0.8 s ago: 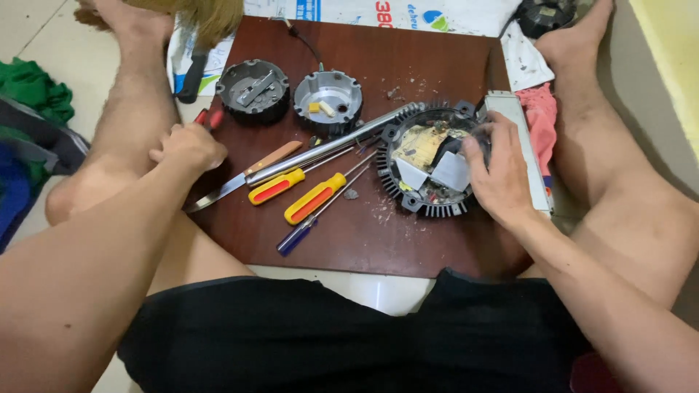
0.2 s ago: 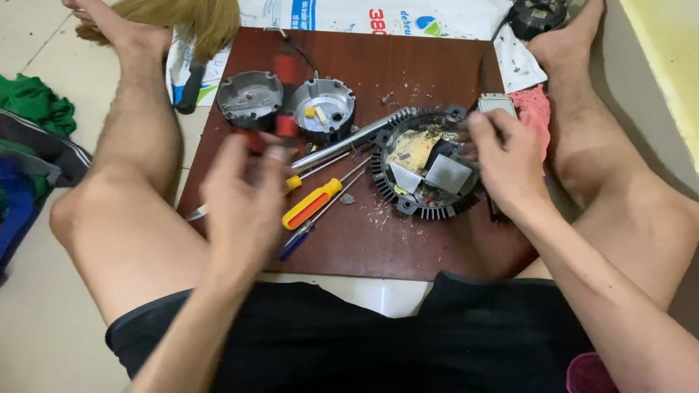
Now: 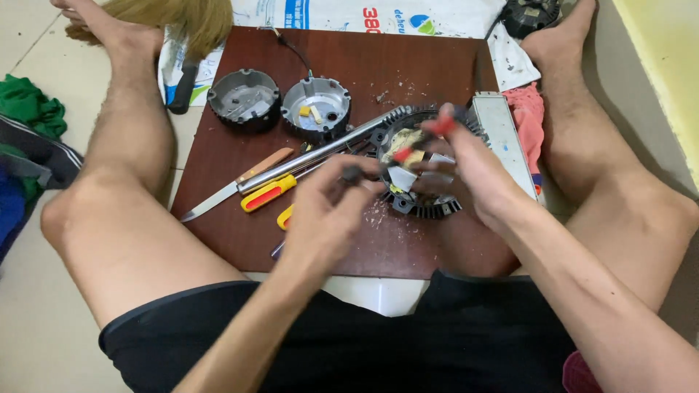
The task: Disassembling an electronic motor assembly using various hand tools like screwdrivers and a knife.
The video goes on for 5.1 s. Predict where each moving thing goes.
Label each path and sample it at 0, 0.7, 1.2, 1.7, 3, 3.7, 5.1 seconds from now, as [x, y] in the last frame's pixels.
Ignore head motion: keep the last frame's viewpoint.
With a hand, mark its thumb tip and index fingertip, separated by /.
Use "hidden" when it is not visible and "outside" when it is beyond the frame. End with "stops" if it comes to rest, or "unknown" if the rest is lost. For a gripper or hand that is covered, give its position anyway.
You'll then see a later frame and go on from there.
red and black pliers: [402, 153] [387, 260] [354, 200] [350, 185] [351, 210] [354, 210] [334, 202]
round finned black motor housing: [430, 162] [430, 162] [430, 162] [428, 164] [425, 173] [427, 169] [423, 181]
left hand: [371, 192]/[378, 171] [407, 266]/[389, 233] [340, 235]/[346, 225] [335, 210]/[330, 188] [356, 222]/[350, 228] [351, 224]/[345, 223] [345, 220]/[341, 220]
right hand: [448, 101]/[421, 126] [390, 199]/[410, 174] [455, 104]/[473, 110] [446, 105]/[455, 116] [433, 114]/[448, 138] [435, 110]/[450, 134] [413, 128]/[430, 145]

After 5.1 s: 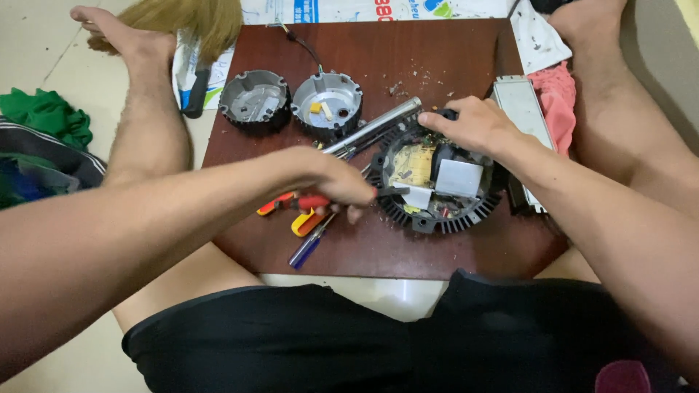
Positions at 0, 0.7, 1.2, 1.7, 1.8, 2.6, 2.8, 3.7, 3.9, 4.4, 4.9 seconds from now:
red and black pliers: [344, 198] [337, 191] [379, 191] [334, 174] [344, 161] [352, 142] [353, 146] [344, 198] [372, 218] [412, 238] [394, 256]
round finned black motor housing: [437, 172] [432, 151] [448, 130] [433, 159] [435, 161] [434, 159] [434, 162] [428, 158] [429, 152] [446, 132] [468, 123]
left hand: [356, 216]/[352, 216] [348, 204]/[336, 206] [379, 193]/[354, 176] [338, 180]/[327, 152] [342, 163]/[336, 131] [354, 160]/[346, 147] [351, 165]/[348, 147] [362, 220]/[355, 168] [375, 227]/[371, 170] [419, 257]/[402, 191] [362, 218]/[351, 192]
right hand: [425, 116]/[444, 132] [454, 92]/[488, 103] [474, 120]/[517, 120] [442, 174]/[499, 187] [436, 169]/[497, 189] [434, 170]/[498, 175] [433, 166]/[507, 175] [450, 167]/[492, 151] [460, 160]/[492, 139] [491, 127]/[505, 72] [506, 119]/[501, 56]

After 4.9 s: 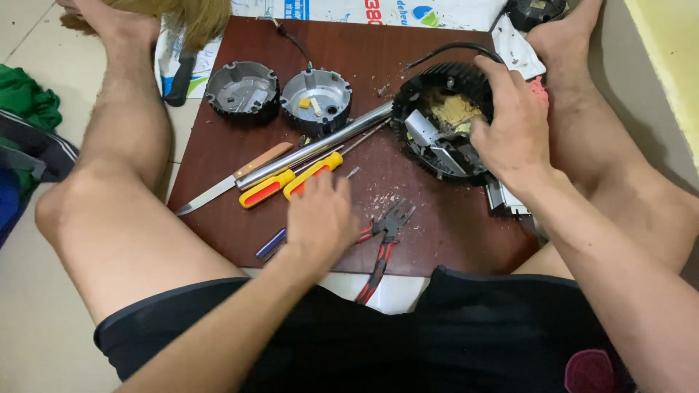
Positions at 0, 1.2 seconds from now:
round finned black motor housing: [450, 122] [415, 170]
blue-handled screwdriver: [282, 236] [344, 146]
left hand: [347, 212]/[337, 187] [340, 148]/[337, 154]
right hand: [485, 120]/[481, 61] [463, 160]/[498, 142]

